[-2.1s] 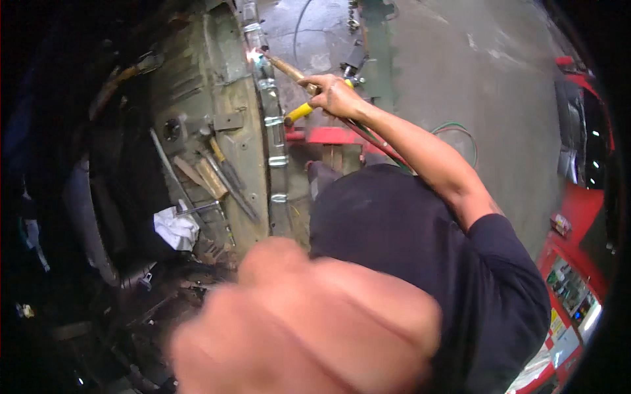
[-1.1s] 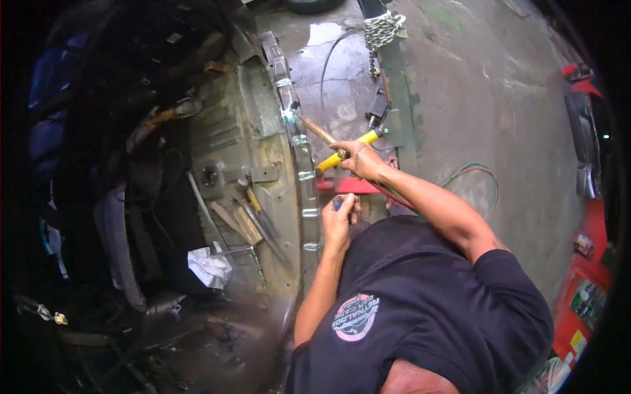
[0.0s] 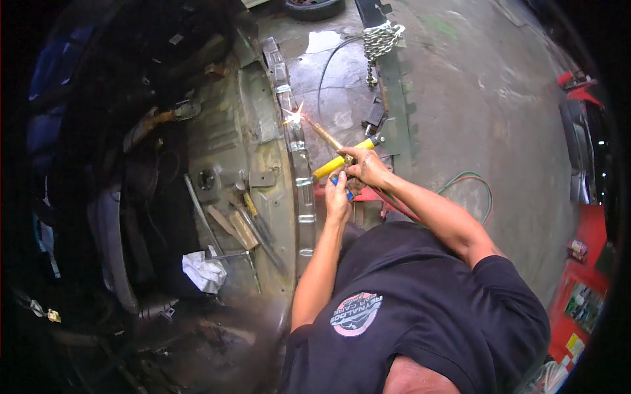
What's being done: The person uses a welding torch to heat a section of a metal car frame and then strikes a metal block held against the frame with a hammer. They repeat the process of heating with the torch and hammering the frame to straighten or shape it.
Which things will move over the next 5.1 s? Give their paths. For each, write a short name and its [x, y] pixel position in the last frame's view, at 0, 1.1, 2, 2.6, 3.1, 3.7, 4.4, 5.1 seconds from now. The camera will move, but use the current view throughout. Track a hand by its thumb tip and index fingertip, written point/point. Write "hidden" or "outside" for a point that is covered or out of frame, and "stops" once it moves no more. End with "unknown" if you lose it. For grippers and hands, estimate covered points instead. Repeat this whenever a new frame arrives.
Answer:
right hand: [348, 170]/[340, 152] [335, 173]/[331, 153] [337, 164]/[334, 153] stops

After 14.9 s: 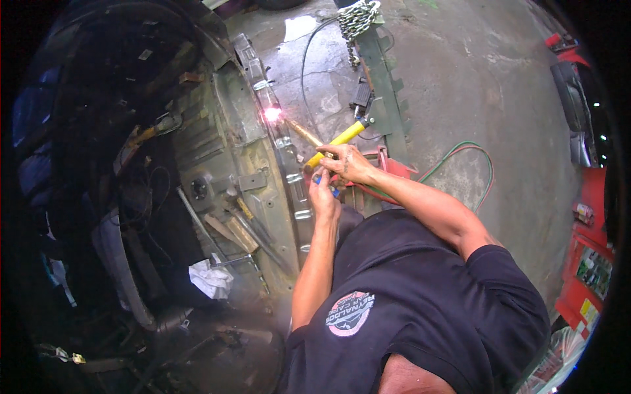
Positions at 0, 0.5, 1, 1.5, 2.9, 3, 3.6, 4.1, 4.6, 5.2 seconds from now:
brass welding torch: [314, 141] [311, 143] [320, 139] stops
right hand: [324, 160]/[318, 149] [320, 162]/[315, 151] [329, 160]/[327, 148] [333, 157]/[329, 146] stops

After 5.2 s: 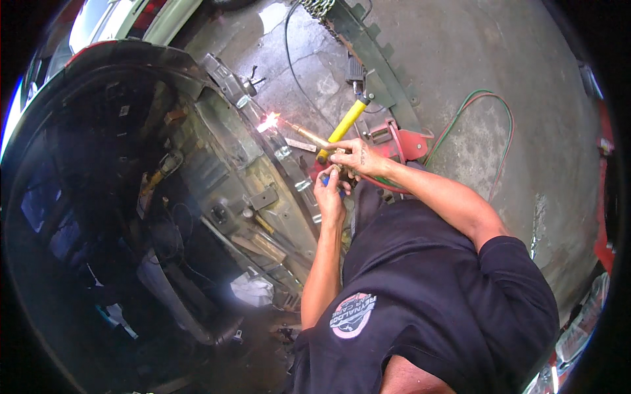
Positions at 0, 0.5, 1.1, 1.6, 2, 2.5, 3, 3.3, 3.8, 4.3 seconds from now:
brass welding torch: [317, 141] [317, 140] [313, 144] [314, 142] [308, 147] [308, 149] [307, 150] [313, 144] stops
right hand: [333, 158]/[327, 148] [333, 160]/[328, 150] [329, 163]/[324, 151] [331, 162]/[325, 150] [324, 165]/[319, 155] [324, 168]/[318, 156] [323, 169]/[317, 158] [330, 164]/[324, 154] stops

